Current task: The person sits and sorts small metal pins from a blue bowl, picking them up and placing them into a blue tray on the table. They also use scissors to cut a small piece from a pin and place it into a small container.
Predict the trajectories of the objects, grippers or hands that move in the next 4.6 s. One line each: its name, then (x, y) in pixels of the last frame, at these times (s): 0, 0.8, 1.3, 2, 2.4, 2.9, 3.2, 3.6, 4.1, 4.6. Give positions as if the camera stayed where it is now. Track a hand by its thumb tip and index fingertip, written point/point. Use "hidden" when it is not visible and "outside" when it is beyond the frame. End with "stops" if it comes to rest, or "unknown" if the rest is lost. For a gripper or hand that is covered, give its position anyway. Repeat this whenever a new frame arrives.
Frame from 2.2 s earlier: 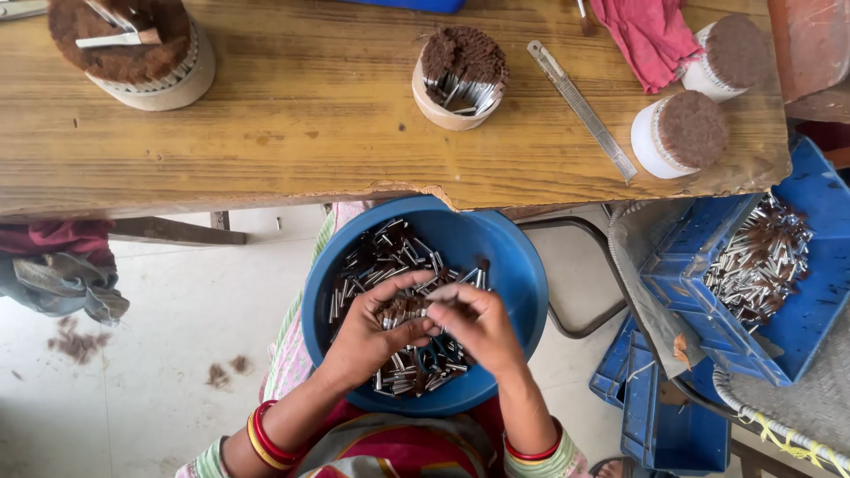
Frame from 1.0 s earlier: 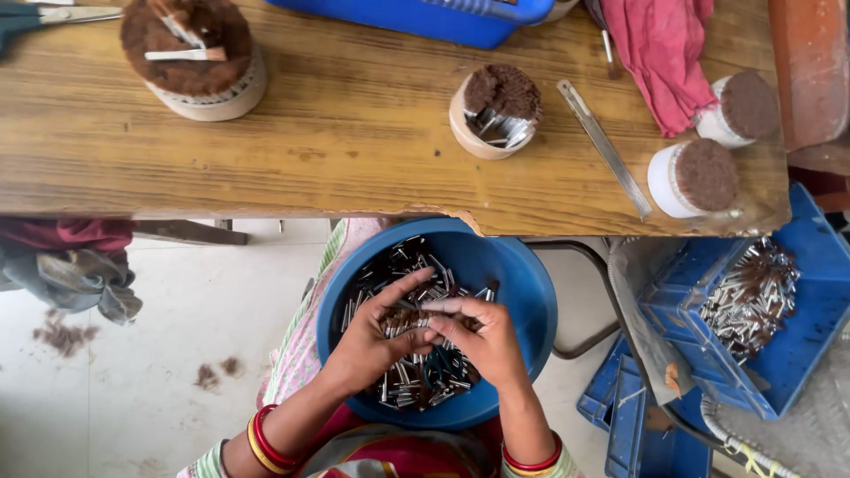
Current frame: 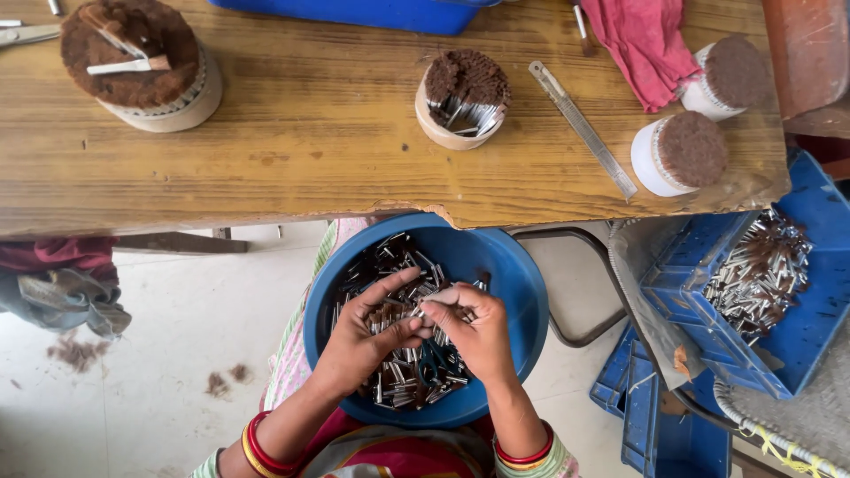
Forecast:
small dark teal-handled scissors: (428, 361) (428, 361) (436, 357) (454, 345) (459, 347) hidden hidden hidden (426, 355) (426, 355)
left hand: (415, 324)/(415, 272) (407, 317)/(418, 287) (400, 315)/(414, 293) (410, 351)/(424, 288) (408, 348)/(426, 288) (421, 340)/(423, 282) (420, 339)/(424, 276) (416, 337)/(420, 277) (411, 332)/(415, 280) (410, 329)/(409, 272)
right hand: (429, 307)/(427, 304) (482, 328)/(477, 334) (442, 376)/(442, 342) (485, 385)/(469, 335) (490, 382)/(473, 344) (467, 306)/(460, 311) (444, 316)/(434, 311) (463, 302)/(459, 312) (448, 295)/(442, 292) (421, 316)/(416, 311)

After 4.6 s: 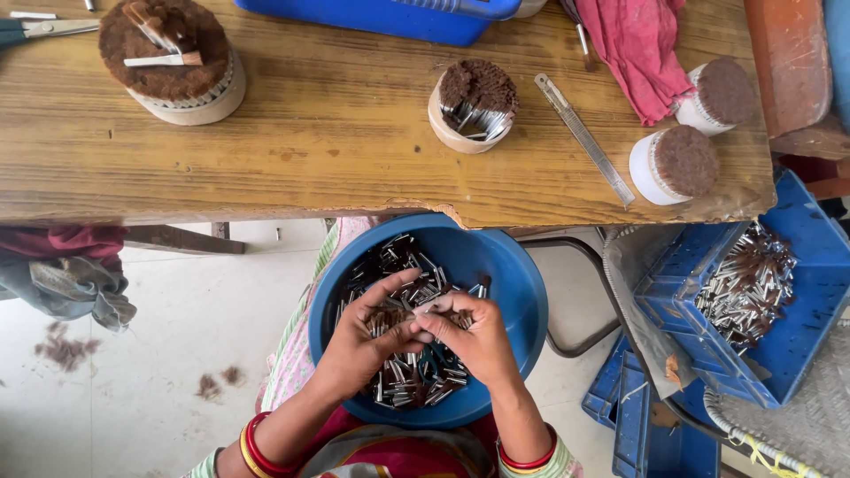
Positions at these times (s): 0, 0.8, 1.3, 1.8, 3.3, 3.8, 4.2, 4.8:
bunch of metal pins with brown bristles: (390, 323) (384, 319) (366, 313) (353, 313) (400, 322) (404, 318) (408, 323) (396, 321)
left hand: (415, 327)/(414, 273) (407, 323)/(409, 279) (382, 302)/(389, 277) (373, 306)/(384, 281) (421, 336)/(426, 276) (421, 325)/(424, 293) (423, 334)/(425, 283) (410, 322)/(423, 296)
right hand: (425, 316)/(420, 311) (435, 313)/(417, 293) (258, 184)/(264, 174) unknown

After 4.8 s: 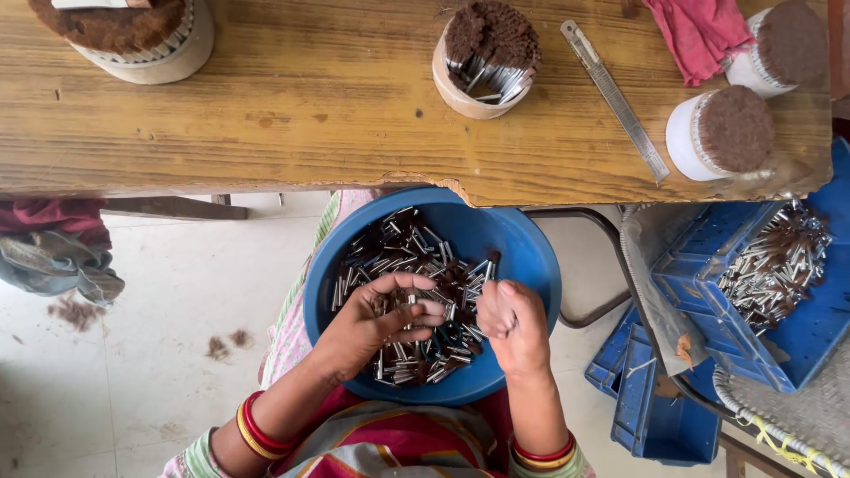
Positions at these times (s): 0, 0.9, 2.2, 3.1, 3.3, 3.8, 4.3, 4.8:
left hand: (418, 308)/(432, 280) (408, 298)/(422, 271) (423, 327)/(431, 262) (437, 341)/(446, 269) (414, 287)/(417, 270) (432, 323)/(436, 267) (433, 332)/(440, 269) (430, 331)/(435, 266)
right hand: (506, 286)/(507, 314) (477, 355)/(482, 311) (454, 301)/(448, 294) (442, 305)/(435, 309) (485, 282)/(474, 296) (457, 297)/(447, 294) (455, 299)/(450, 304) (445, 296)/(439, 302)

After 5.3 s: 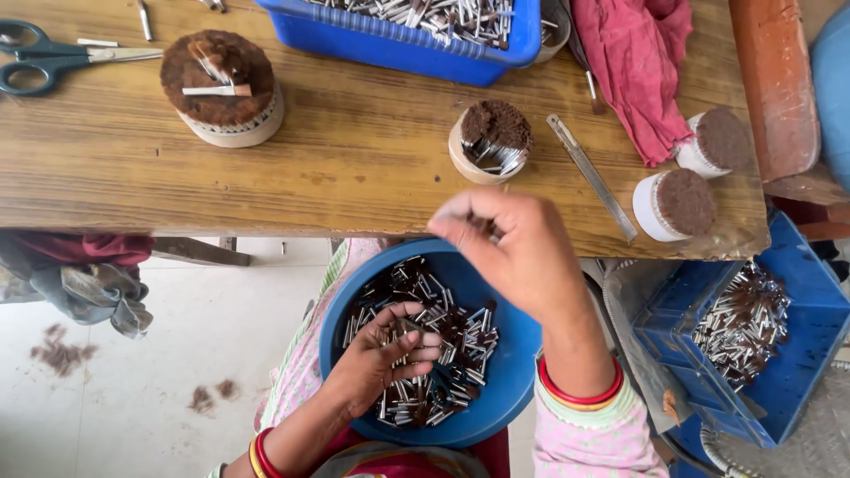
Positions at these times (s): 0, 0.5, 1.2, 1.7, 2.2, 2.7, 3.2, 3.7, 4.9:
bunch of metal pins with brown bristles: (401, 339) (387, 332) (411, 353) (414, 351) (388, 330) (392, 329) (410, 334) (418, 337) (411, 340)
left hand: (409, 329)/(416, 308) (394, 327)/(397, 308) (431, 358)/(430, 303) (432, 354)/(437, 311) (383, 308)/(393, 296) (401, 333)/(401, 283) (427, 342)/(424, 283) (433, 349)/(434, 291) (429, 352)/(425, 290)

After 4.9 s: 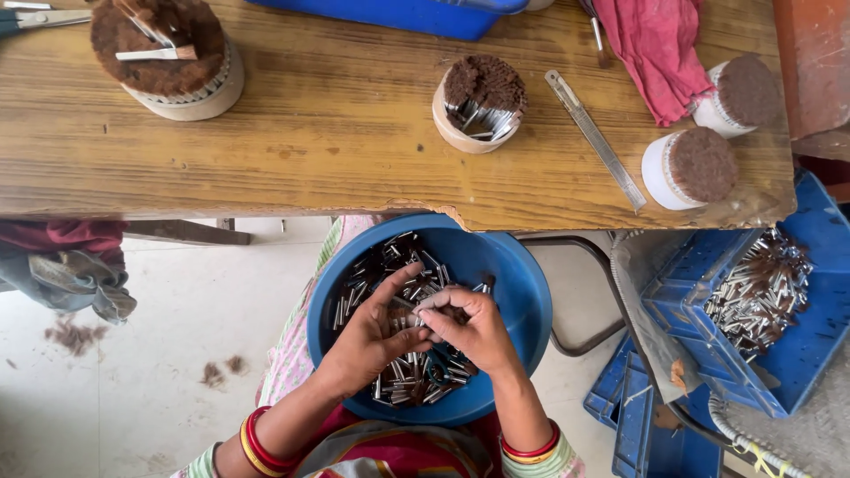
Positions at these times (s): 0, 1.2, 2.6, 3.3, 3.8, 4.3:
small dark teal-handled scissors: hidden hidden (450, 329) (429, 324) stops
bunch of metal pins with brown bristles: (404, 320) (402, 317) (378, 319) (380, 294) hidden hidden
left hand: (422, 332)/(417, 266) (410, 327)/(407, 266) (396, 319)/(408, 311) (398, 290)/(390, 234) (442, 54)/(453, 30) (432, 110)/(431, 85)
right hand: (434, 310)/(427, 307) (443, 277)/(441, 281) (470, 374)/(460, 325) (410, 160)/(419, 153) (483, 101)/(506, 121) (454, 131)/(486, 116)

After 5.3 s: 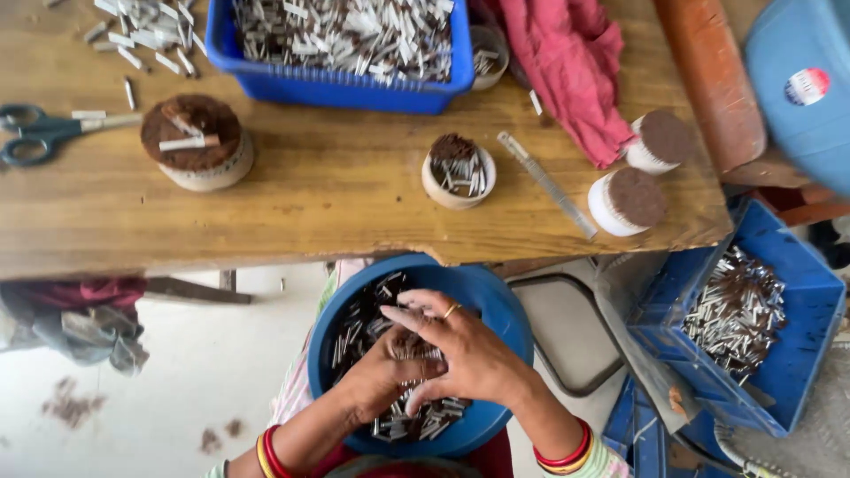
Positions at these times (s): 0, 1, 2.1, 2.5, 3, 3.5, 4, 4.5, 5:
thick bunch of metal pins with brown bristles: (417, 351) (391, 377) (395, 355) (392, 357) (389, 352) stops
left hand: (440, 370)/(444, 324) (421, 383)/(389, 306) (414, 379)/(410, 328) (420, 373)/(412, 310) (413, 364)/(414, 317) (414, 362)/(412, 320) (414, 365)/(412, 316) (414, 361)/(412, 313) (405, 359)/(413, 314)
right hand: (402, 391)/(393, 342) (423, 388)/(393, 377) (383, 412)/(374, 350) (422, 361)/(420, 350) (437, 343)/(435, 346) (437, 330)/(433, 331) (440, 329)/(438, 337) (420, 351)/(422, 350) (448, 330)/(442, 336)

